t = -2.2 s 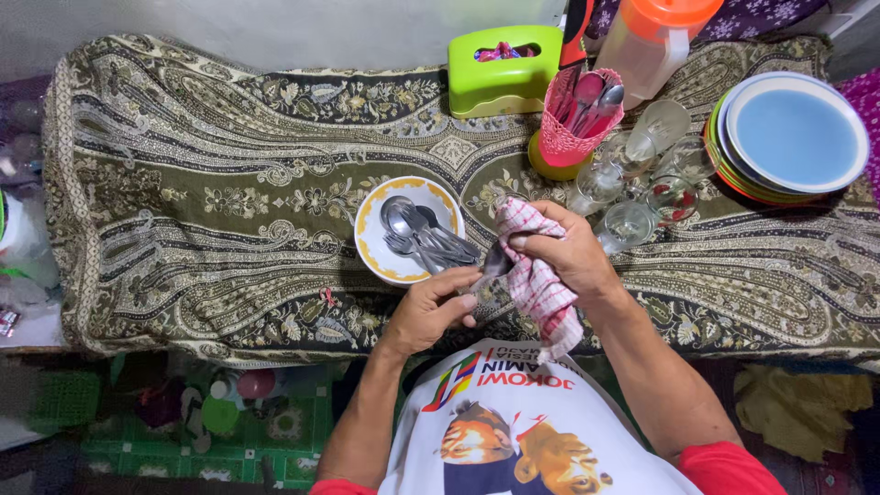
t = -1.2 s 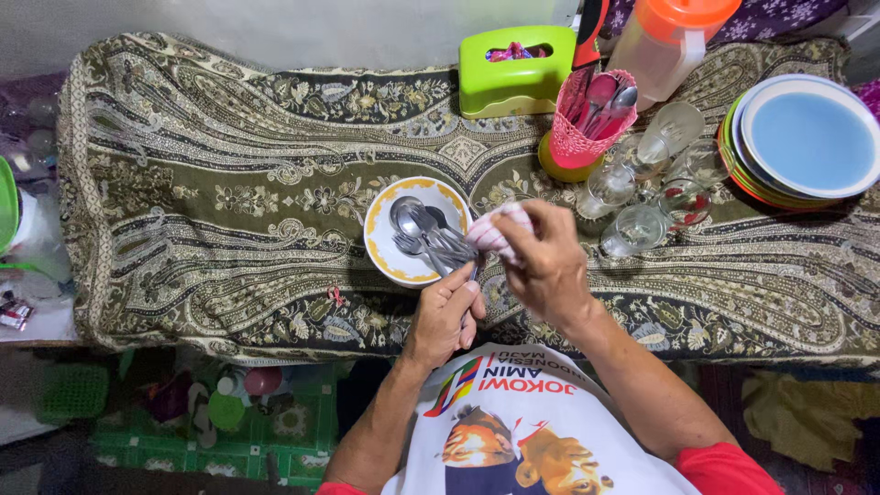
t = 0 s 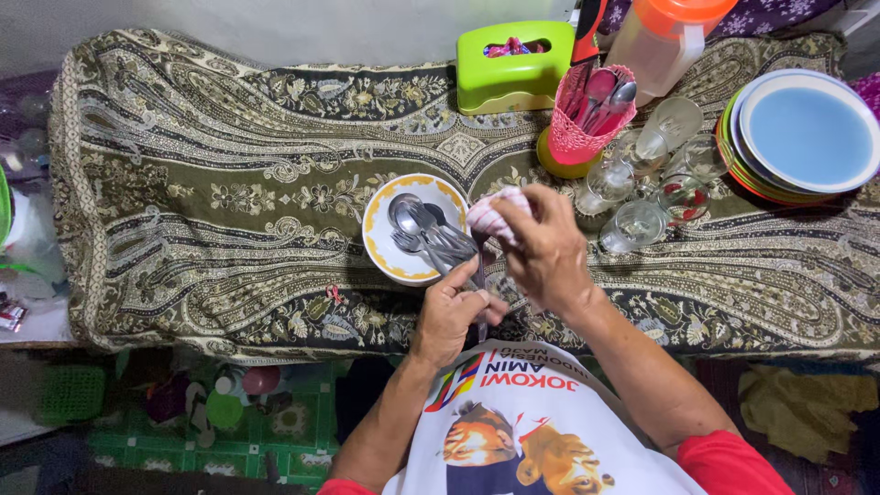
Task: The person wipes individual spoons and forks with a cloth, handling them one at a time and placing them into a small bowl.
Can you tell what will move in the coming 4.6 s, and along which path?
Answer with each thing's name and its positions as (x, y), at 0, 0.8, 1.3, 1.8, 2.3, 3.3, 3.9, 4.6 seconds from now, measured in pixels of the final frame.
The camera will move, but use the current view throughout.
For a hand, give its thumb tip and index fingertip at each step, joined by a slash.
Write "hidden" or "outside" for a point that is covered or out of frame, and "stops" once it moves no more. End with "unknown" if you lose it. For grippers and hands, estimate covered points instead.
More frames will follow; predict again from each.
red and white checked cloth: (495, 220) (459, 271) (464, 253) (498, 202) (476, 237) (509, 271) (478, 268) (477, 297)
metal spoon: (480, 272) (463, 223) (475, 227) (468, 260) (461, 287) (465, 276) (460, 284) (435, 248)
left hand: (485, 296)/(483, 258) (410, 245)/(470, 226) (446, 269)/(479, 252) (465, 296)/(475, 258) (453, 278)/(468, 280) (457, 303)/(463, 280) (449, 291)/(466, 298) (437, 276)/(454, 295)
right hand: (512, 245)/(495, 203) (479, 296)/(459, 254) (480, 284)/(464, 242) (510, 223)/(498, 190) (493, 260)/(473, 229) (490, 233)/(487, 211) (486, 265)/(469, 228) (462, 255)/(456, 242)

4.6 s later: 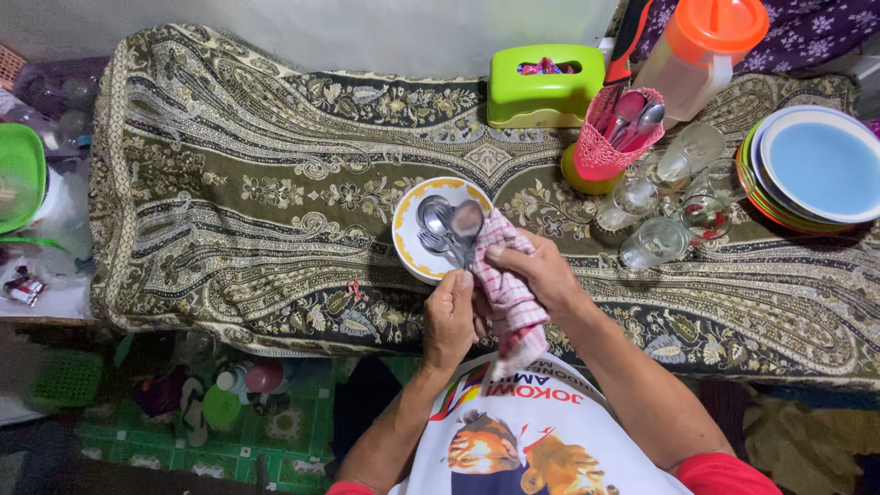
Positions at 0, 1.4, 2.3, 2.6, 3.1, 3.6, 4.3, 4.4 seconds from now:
red and white checked cloth: (510, 292) (464, 298) (474, 312) (492, 316) (548, 298) (514, 284) stops
metal spoon: (466, 245) (434, 238) (433, 211) (438, 198) (459, 216) (531, 204) (713, 61) (701, 63)
left hand: (467, 272)/(480, 293) (425, 230)/(429, 224) (417, 182)/(429, 197) (416, 166)/(429, 181) (446, 185)/(452, 180) (521, 199)/(531, 174) (712, 33)/(730, 8) (702, 34)/(714, 16)
right hand: (493, 253)/(486, 242) (444, 246)/(438, 235) (435, 267)/(441, 272) (456, 260)/(458, 264) (542, 246)/(546, 252) (572, 219)/(571, 203) (746, 43)/(738, 26) (727, 49)/(720, 33)

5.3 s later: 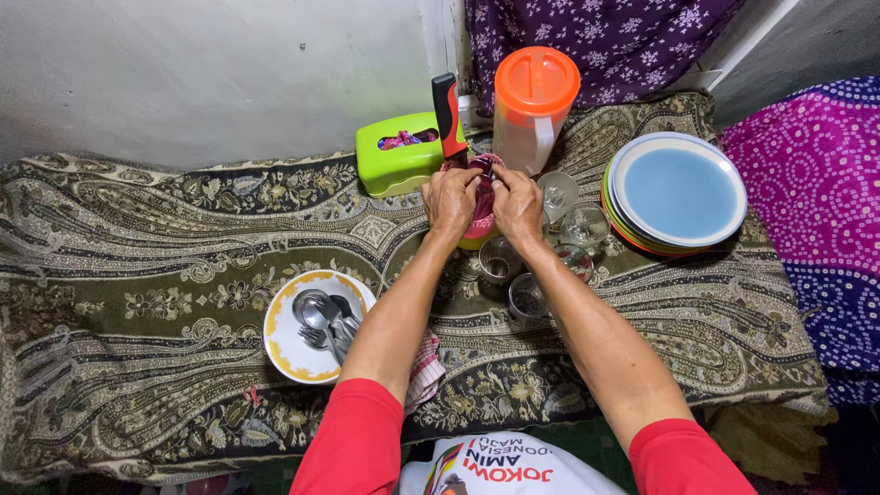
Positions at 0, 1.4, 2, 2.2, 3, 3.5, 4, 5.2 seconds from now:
red and white checked cloth: (424, 368) (411, 387) (431, 332) (398, 366) (414, 378) (417, 376) (419, 370) (323, 319)
left hand: (478, 181)/(478, 172) (322, 374)/(323, 358) (338, 385)/(343, 364) (361, 374)/(376, 351) (324, 365)/(330, 362) (336, 354)/(325, 343) (296, 363)/(286, 342) (288, 407)/(304, 374)
right hand: (496, 181)/(495, 166) (395, 392)/(407, 351) (423, 344)/(415, 320) (379, 396)/(367, 361) (372, 370)/(374, 345) (377, 369)/(380, 344) (376, 363)/(380, 336) (289, 373)/(259, 360)

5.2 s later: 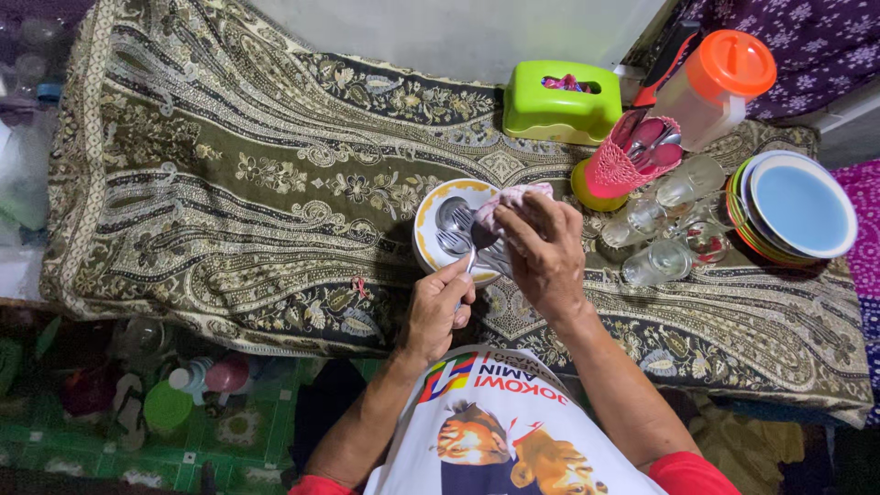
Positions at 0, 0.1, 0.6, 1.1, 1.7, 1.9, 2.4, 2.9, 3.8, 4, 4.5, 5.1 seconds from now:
red and white checked cloth: (512, 206) (502, 209) (500, 223) (525, 215) (481, 257) (513, 259) (509, 263) (522, 266) (485, 253) (486, 259) (473, 260) (463, 260)
metal spoon: (473, 257) (467, 260) (465, 260) (473, 242) (481, 261) (484, 267) (480, 270) (481, 269) (468, 275) (468, 279) (471, 256) (475, 229)
left hand: (467, 279)/(475, 255) (464, 277)/(473, 256) (458, 270)/(472, 254) (455, 258)/(474, 251) (469, 282)/(484, 261) (470, 291)/(486, 270) (467, 292)/(483, 270) (457, 299)/(478, 279) (455, 291)/(474, 272) (456, 291)/(474, 276) (454, 289)/(470, 267) (451, 283)/(470, 255)
right hand: (503, 239)/(496, 214) (500, 241)/(492, 214) (487, 253)/(479, 226) (512, 239)/(509, 215) (477, 277)/(473, 240) (507, 235)/(506, 198) (506, 244)/(506, 201) (518, 240)/(518, 207) (483, 274)/(484, 234) (481, 280)/(478, 239) (470, 292)/(465, 252) (465, 291)/(458, 251)

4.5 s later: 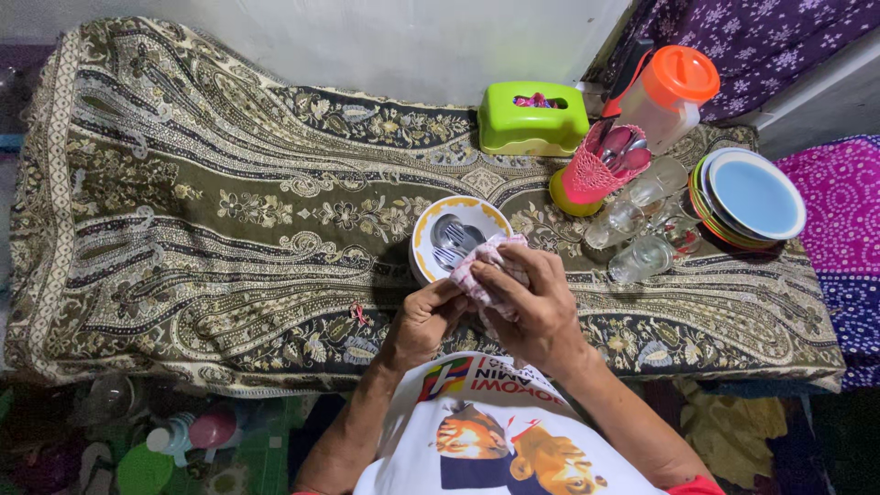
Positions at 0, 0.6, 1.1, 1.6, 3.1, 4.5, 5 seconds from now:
red and white checked cloth: (487, 272) (475, 273) (451, 299) (462, 283) (544, 286) (508, 229) (501, 237)
metal spoon: (476, 270) (476, 243) (463, 240) (473, 234) (495, 273) (479, 271) (471, 274)
left hand: (463, 304)/(477, 280) (458, 299)/(474, 269) (397, 238)/(467, 232) (403, 236)/(477, 235) (482, 306)/(482, 275) (470, 297)/(479, 273) (469, 293)/(474, 268)
right hand: (486, 304)/(480, 264) (479, 304)/(472, 264) (465, 333)/(449, 294) (476, 308)/(462, 270) (528, 242)/(518, 223) (510, 256)/(501, 225) (501, 264)/(492, 236)

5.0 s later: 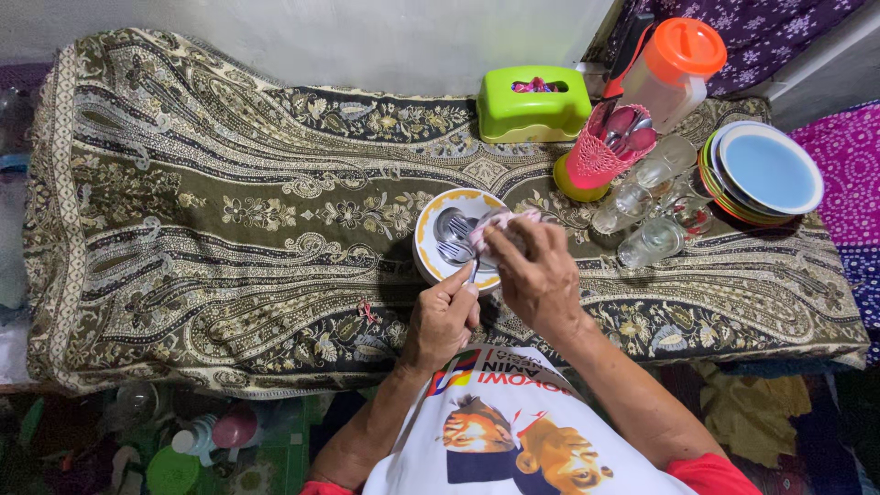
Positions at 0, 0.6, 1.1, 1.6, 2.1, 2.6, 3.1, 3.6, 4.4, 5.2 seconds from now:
red and white checked cloth: (503, 228) (508, 218) (497, 227) (497, 223) (493, 220) (490, 242) (483, 252) (443, 288) (456, 254) (492, 219)
metal spoon: (474, 267) (476, 259) (464, 254) (467, 255) (470, 258) (471, 245) (469, 246) (450, 233) (463, 227) (465, 272)
left hand: (473, 286)/(478, 261) (473, 290)/(475, 265) (462, 285)/(461, 256) (468, 282)/(464, 256) (469, 280)/(471, 263) (469, 277)/(472, 251) (464, 260)/(477, 247) (388, 247)/(453, 228) (442, 259)/(475, 239) (475, 294)/(485, 254)
right hand: (504, 255)/(493, 227) (512, 244)/(503, 214) (497, 249)/(491, 222) (503, 241)/(496, 212) (498, 243)/(492, 212) (494, 267)/(477, 228) (484, 265)/(474, 226) (454, 312)/(436, 282) (466, 278)/(452, 246) (490, 248)/(479, 220)

